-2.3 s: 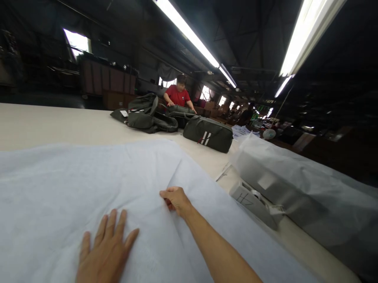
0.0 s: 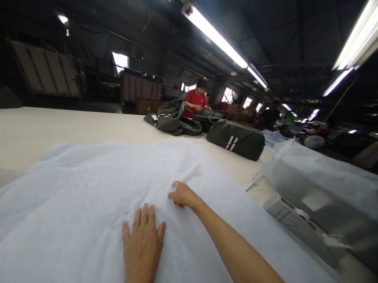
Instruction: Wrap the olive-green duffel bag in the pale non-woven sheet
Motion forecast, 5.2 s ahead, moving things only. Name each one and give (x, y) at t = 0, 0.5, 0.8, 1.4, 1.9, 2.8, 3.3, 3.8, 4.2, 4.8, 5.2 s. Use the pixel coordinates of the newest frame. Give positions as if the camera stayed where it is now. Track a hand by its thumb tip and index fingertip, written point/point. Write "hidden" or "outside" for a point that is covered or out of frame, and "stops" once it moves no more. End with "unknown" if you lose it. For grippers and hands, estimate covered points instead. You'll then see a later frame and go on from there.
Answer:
pale non-woven sheet: (151, 208) (150, 207) (151, 206) (150, 207) (152, 207) (154, 200) (165, 198) (167, 196) (153, 202) stops
left hand: (157, 223)/(152, 207) (163, 227)/(173, 202) (164, 227)/(173, 207) (165, 227)/(171, 211) (168, 227)/(180, 204) (180, 230)/(178, 212) (173, 233)/(177, 217) (172, 232)/(176, 216) (179, 231)/(176, 211) (178, 234)/(180, 213) (178, 235)/(181, 212)
right hand: (171, 195)/(172, 189) (174, 191)/(176, 172) (166, 193)/(170, 179) (169, 188)/(170, 176) (171, 186)/(174, 176) (190, 169)/(188, 162) (224, 187)/(221, 183) (216, 208)/(207, 191) (232, 179)/(228, 172) (168, 181)/(169, 171) (165, 171)/(173, 165)

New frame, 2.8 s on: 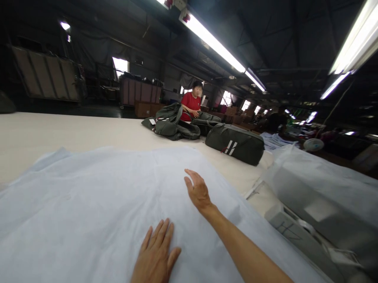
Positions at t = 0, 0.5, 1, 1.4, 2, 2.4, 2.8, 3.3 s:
pale non-woven sheet: (148, 212) (160, 209) (163, 207) (147, 215) (147, 218) (146, 217) (146, 219) (145, 220)
left hand: (175, 246)/(174, 225) (168, 250)/(173, 230) (167, 248)/(172, 229) (174, 246)/(172, 224) (173, 251)/(176, 226) (174, 252)/(177, 225) (174, 255)/(178, 228) (174, 256)/(179, 229)
right hand: (187, 177)/(185, 170) (223, 195)/(220, 191) (214, 220)/(205, 201) (231, 187)/(227, 180) (163, 190)/(165, 179) (161, 180)/(170, 172) (164, 176)/(174, 169) (164, 176)/(166, 169)

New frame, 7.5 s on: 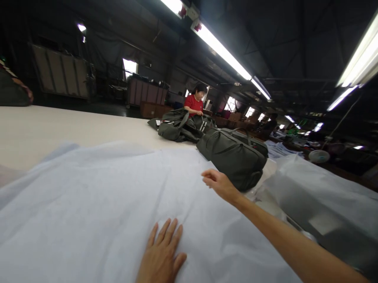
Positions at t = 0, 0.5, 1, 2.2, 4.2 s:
piece of clear tape: (203, 177) (164, 170) (165, 172) (164, 174) hidden
left hand: (178, 253)/(183, 228) (184, 257)/(185, 229) (191, 258)/(185, 229) (180, 242)/(185, 227) unknown
right hand: (205, 180)/(203, 176) (166, 174)/(166, 170) (164, 176)/(168, 168) outside unknown

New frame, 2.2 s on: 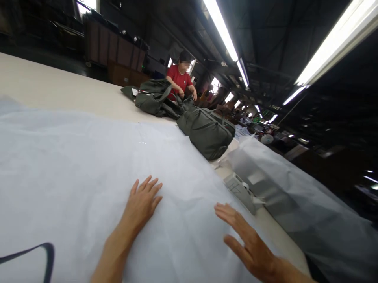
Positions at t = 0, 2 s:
right hand: (226, 242)/(216, 216) outside

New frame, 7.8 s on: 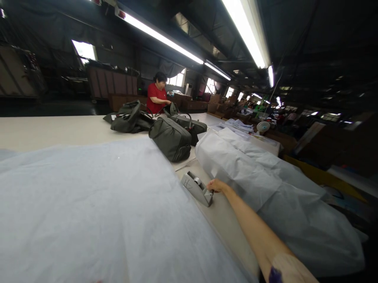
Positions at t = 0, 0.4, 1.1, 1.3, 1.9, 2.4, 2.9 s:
piece of clear tape: hidden (209, 188) (219, 192) (171, 189) (117, 206) stops
right hand: (204, 185)/(206, 188) (213, 189)/(214, 191) (213, 189)/(215, 193) (167, 191)/(167, 194) (105, 216)/(104, 212) (107, 208)/(115, 202) (93, 245)/(101, 218)

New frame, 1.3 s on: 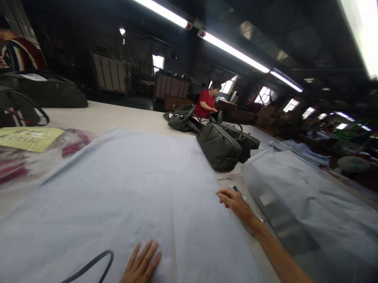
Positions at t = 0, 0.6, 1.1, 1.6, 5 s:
piece of clear tape: (217, 194) (166, 188) stops
left hand: (155, 273)/(163, 254) (159, 276)/(161, 256) (159, 276)/(161, 255) (156, 278)/(163, 255) outside
right hand: (220, 196)/(217, 198) (162, 192)/(161, 188) (165, 187)/(169, 184) (158, 210)/(163, 192) (261, 258)/(260, 262)

